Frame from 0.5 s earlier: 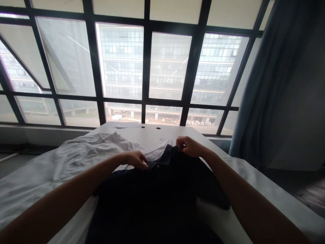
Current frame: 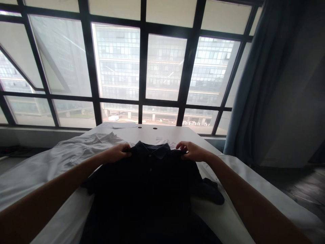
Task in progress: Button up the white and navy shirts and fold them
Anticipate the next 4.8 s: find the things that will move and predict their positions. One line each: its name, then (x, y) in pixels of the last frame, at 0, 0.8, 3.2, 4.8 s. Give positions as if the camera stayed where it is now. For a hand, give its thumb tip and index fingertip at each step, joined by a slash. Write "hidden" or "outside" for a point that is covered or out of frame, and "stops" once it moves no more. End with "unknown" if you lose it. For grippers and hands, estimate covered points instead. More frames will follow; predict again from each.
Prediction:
navy button-up shirt: (145, 190) (147, 186) (145, 216) (149, 193)
left hand: (133, 156)/(131, 154) (136, 159)/(133, 151) (104, 139)/(101, 139) (126, 177)/(128, 168)
right hand: (182, 158)/(176, 150) (164, 159)/(166, 151) (183, 220)/(179, 204) unknown

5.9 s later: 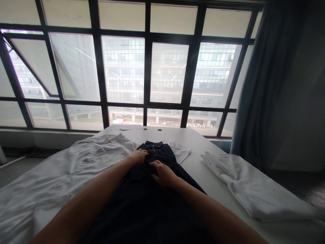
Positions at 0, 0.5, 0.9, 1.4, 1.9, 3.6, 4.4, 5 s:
navy button-up shirt: (150, 190) (150, 183) (151, 181) (150, 185) (151, 190) (154, 187) (153, 195) (155, 200)
right hand: (154, 176)/(149, 164) (153, 178)/(149, 164) (154, 179)/(151, 168) (156, 173)/(157, 171) (161, 163)/(159, 164) (168, 146)/(168, 144) (170, 178)/(171, 167) (193, 201)/(197, 189)

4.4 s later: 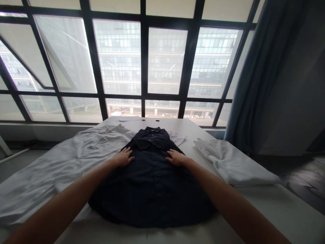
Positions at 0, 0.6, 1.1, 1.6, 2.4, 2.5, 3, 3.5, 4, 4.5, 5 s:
navy button-up shirt: (151, 173) (152, 175) (156, 181) (158, 181) (167, 184) (167, 182) (158, 180) stops
left hand: (134, 158)/(133, 151) (111, 204)/(111, 177) (113, 195)/(118, 185) (118, 190)/(124, 179) (160, 218)/(167, 199) (158, 202)/(162, 188) (156, 226)/(159, 195) (154, 208)/(157, 209) (150, 205)/(149, 205) (132, 231)/(151, 182) (149, 200)/(151, 183)
right hand: (166, 160)/(167, 152) (184, 175)/(188, 167) (195, 182)/(196, 177) (196, 187)/(202, 185) unknown

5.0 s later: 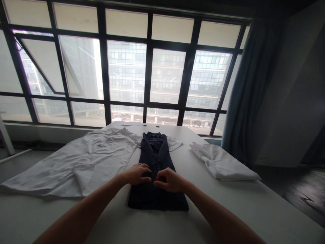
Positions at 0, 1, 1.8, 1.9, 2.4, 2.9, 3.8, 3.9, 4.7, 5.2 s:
navy button-up shirt: (156, 168) (156, 171) (154, 158) (153, 158) (155, 157) (155, 157) (155, 170) (154, 173) (155, 171) (158, 171)
left hand: (150, 183)/(152, 173) (150, 171)/(150, 170) (145, 138)/(143, 141) (145, 139)/(142, 141) (153, 134)/(150, 137) (165, 140)/(164, 143) (155, 156)/(154, 150) (152, 164)/(152, 156) (138, 179)/(148, 172) (146, 177)/(149, 182)
right hand: (155, 184)/(157, 184) (149, 201)/(146, 187) (147, 176)/(143, 165) (147, 176)/(143, 164) (148, 178)/(144, 164) (148, 175)/(144, 164) (154, 161)/(153, 156) (154, 164)/(154, 157) (169, 174)/(162, 163) (176, 183)/(172, 186)

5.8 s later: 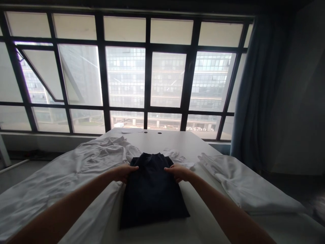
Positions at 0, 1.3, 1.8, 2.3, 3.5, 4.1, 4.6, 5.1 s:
navy button-up shirt: (152, 190) (153, 188) (157, 190) (158, 180) (159, 195) (156, 192) (156, 186) (158, 194)
rumpled white shirt: (79, 173) (79, 173) (79, 173) (95, 163) (81, 179) stops
left hand: (141, 168)/(136, 172) (137, 163)/(130, 166) (142, 160)/(146, 157) (141, 148)/(138, 147) (169, 207)/(166, 186) (149, 179)/(147, 170) (160, 203)/(160, 185) (151, 165)/(147, 159)
right hand: (163, 169)/(168, 173) (165, 164)/(167, 162) (176, 170)/(172, 165) (174, 168)/(170, 163) (158, 177)/(156, 169) (152, 206)/(155, 185) (157, 206)/(157, 187) (167, 169)/(173, 162)

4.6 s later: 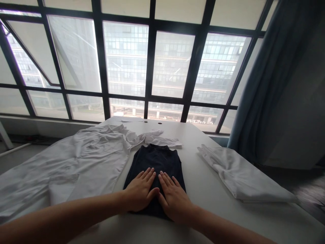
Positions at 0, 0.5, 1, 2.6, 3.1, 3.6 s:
navy button-up shirt: (156, 173) (157, 179) (156, 180) hidden (241, 171) (244, 173)
left hand: (159, 187)/(159, 171) (151, 153)/(147, 147) (145, 171)/(140, 160) (145, 186)/(146, 176) (143, 183)/(144, 177) unknown
right hand: (156, 190)/(156, 173) (166, 157)/(173, 151) (173, 166)/(181, 164) unknown

